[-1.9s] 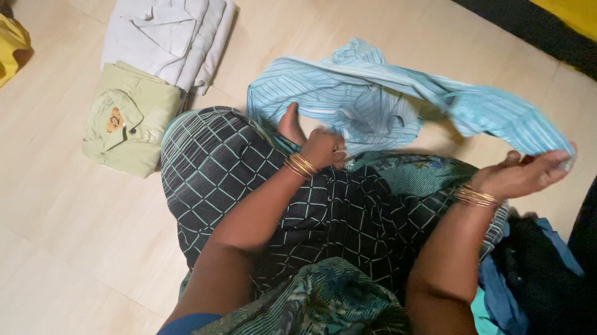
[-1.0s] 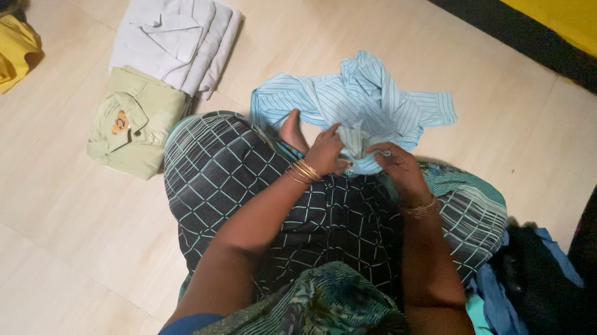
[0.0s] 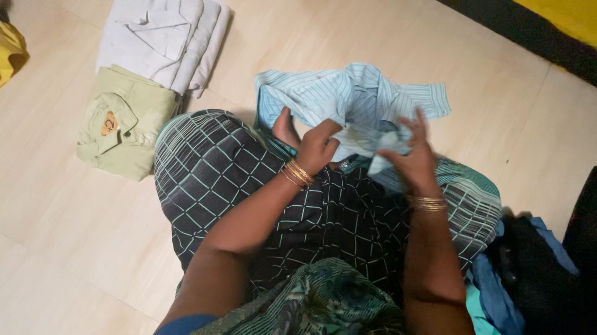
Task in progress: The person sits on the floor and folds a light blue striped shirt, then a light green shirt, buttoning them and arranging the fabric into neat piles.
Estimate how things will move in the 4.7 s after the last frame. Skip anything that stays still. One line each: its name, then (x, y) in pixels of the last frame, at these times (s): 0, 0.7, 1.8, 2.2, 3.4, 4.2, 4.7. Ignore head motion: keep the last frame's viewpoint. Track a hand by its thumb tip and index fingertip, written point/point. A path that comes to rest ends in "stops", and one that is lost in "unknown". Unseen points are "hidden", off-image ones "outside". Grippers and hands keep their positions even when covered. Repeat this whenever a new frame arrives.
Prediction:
light blue striped shirt: (359, 112) (388, 126) (364, 147) (399, 114) (384, 123) (356, 165) (342, 182)
left hand: (336, 139)/(340, 127) (336, 140)/(335, 123) (339, 224)/(348, 220) (325, 122)/(309, 90) (337, 138)/(330, 119) (327, 133)/(308, 106) (319, 126)/(312, 114)
right hand: (381, 158)/(422, 114) (483, 143)/(484, 134) (369, 145)/(370, 117) (458, 115)/(447, 93) (412, 128)/(396, 110) (381, 140)/(372, 122) (348, 168)/(347, 146)

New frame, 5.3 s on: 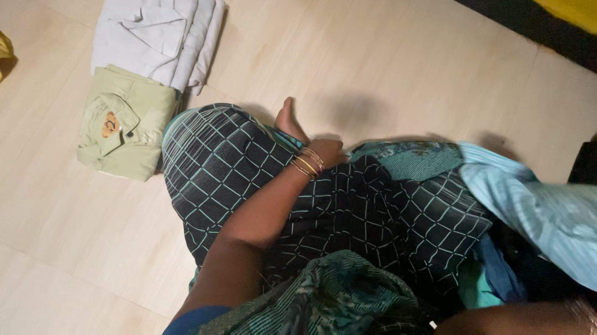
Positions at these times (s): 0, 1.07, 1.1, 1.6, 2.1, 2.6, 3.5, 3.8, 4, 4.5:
light blue striped shirt: (536, 209) (580, 302) (586, 308) (532, 274) stops
left hand: (348, 160)/(338, 154) (352, 139)/(338, 120) (356, 133)/(340, 108) (337, 155)/(333, 151) (346, 46)/(343, 54) (329, 117)/(324, 112) (332, 156)/(335, 145) (343, 168)/(347, 156) (343, 174)/(347, 162) (298, 116)/(293, 98)
right hand: (565, 210)/(578, 203) (511, 215)/(530, 211) (515, 213)/(534, 208) (529, 166)/(566, 156) (503, 125)/(543, 109) (523, 152)/(536, 156) (479, 99)/(489, 88) (494, 78)/(504, 58) (483, 52)/(503, 26) (334, 138)/(337, 120)

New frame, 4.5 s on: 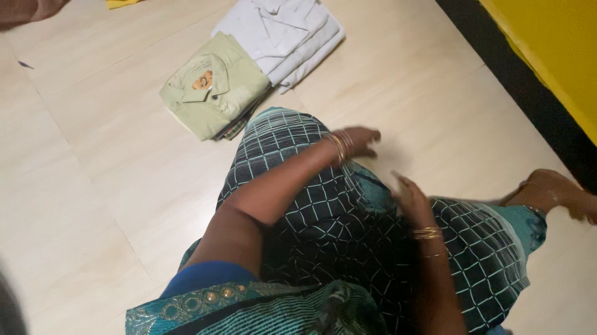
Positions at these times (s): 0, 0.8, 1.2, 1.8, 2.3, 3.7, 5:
light green shirt: (215, 87) (238, 56) (437, 54) (424, 164) (438, 143) (407, 175) (399, 174)
left hand: (376, 158)/(377, 142) (264, 59)/(259, 47) (414, 59)/(412, 38) (396, 197)/(422, 173) (386, 127)/(383, 117) (403, 181)/(403, 171) (397, 184)/(395, 180)
right hand: (393, 192)/(401, 179) (355, 193)/(358, 192) (370, 185)/(374, 182) (395, 171)/(403, 164) (459, 201)/(465, 204) (415, 186)/(413, 181) (407, 182)/(408, 185)

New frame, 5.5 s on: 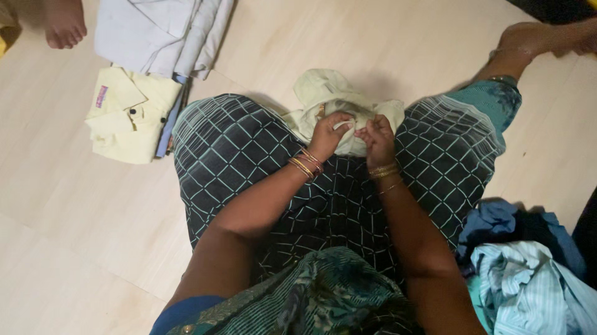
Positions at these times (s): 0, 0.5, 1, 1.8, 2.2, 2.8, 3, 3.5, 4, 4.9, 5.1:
light green shirt: (338, 114) (344, 113) (342, 111) (340, 112) (340, 112) (340, 113) (338, 112) (376, 107) (355, 105) (354, 114) (357, 107)
left hand: (350, 126)/(351, 120) (350, 125)/(352, 122) (351, 125)/(349, 121) (349, 125)/(351, 124) (352, 130)/(351, 127) (354, 135)/(349, 128) (358, 139)/(356, 135) (349, 116)/(346, 104) (345, 130)/(347, 123) (339, 116)/(337, 117) (347, 124)/(342, 124)
right hand: (371, 122)/(370, 120) (370, 116)/(365, 122) (358, 125)/(363, 125) (362, 124)/(359, 123) (356, 127)/(355, 126) (356, 125)/(358, 130) (366, 116)/(366, 125) (452, 109)/(445, 107) (374, 120)/(376, 107) (411, 123)/(409, 112) (371, 117)/(373, 110)

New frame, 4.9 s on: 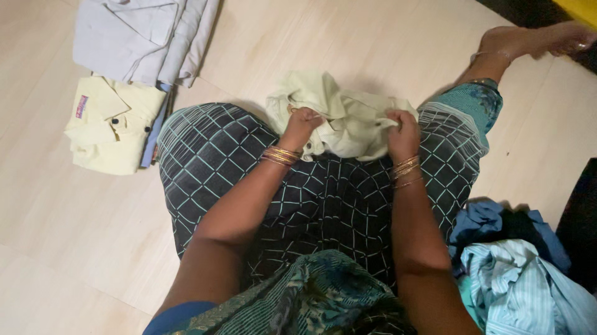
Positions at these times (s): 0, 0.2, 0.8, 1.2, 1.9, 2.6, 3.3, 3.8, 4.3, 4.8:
light green shirt: (340, 116) (342, 110) (339, 112) (338, 113) (343, 110) (338, 114) (337, 114) (336, 113) (317, 104) (315, 107)
left hand: (325, 119)/(324, 120) (333, 126)/(329, 127) (337, 129)/(328, 125) (342, 134)/(342, 129) (347, 140)/(345, 137) (342, 133)/(340, 135) (349, 149)/(349, 142) (317, 109)/(318, 111) (302, 93)/(299, 106) (302, 108)/(284, 105)
right hand: (395, 124)/(393, 113) (355, 120)/(357, 113) (345, 126)/(346, 123) (347, 126)/(346, 125) (356, 128)/(356, 120) (346, 127)/(349, 127) (369, 111)/(363, 112) (352, 135)/(359, 114) (346, 127)/(356, 120) (352, 113)/(359, 115)

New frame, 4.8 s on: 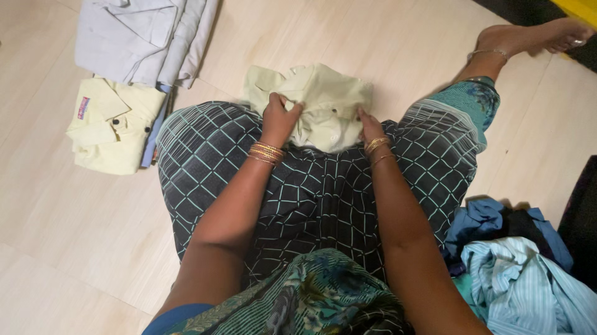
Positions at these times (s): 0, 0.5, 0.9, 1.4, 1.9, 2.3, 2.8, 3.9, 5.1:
light green shirt: (315, 105) (358, 102) (350, 107) (352, 106) (347, 105) (348, 106) (347, 105) (342, 105) (330, 100)
left hand: (302, 106)/(284, 104) (299, 105)/(294, 100) (327, 128)/(315, 125) (329, 134)/(321, 123) (337, 129)/(328, 130) (335, 124)/(334, 125) (341, 135)/(341, 130) (325, 111)/(325, 99) (334, 119)/(331, 122)
right hand: (352, 111)/(360, 113) (408, 105)/(436, 103) (388, 113)/(407, 88) (336, 123)/(339, 120) (342, 119)/(341, 121) (338, 123)/(341, 122) (363, 109)/(363, 107) (386, 107)/(387, 102) (340, 117)/(341, 119)

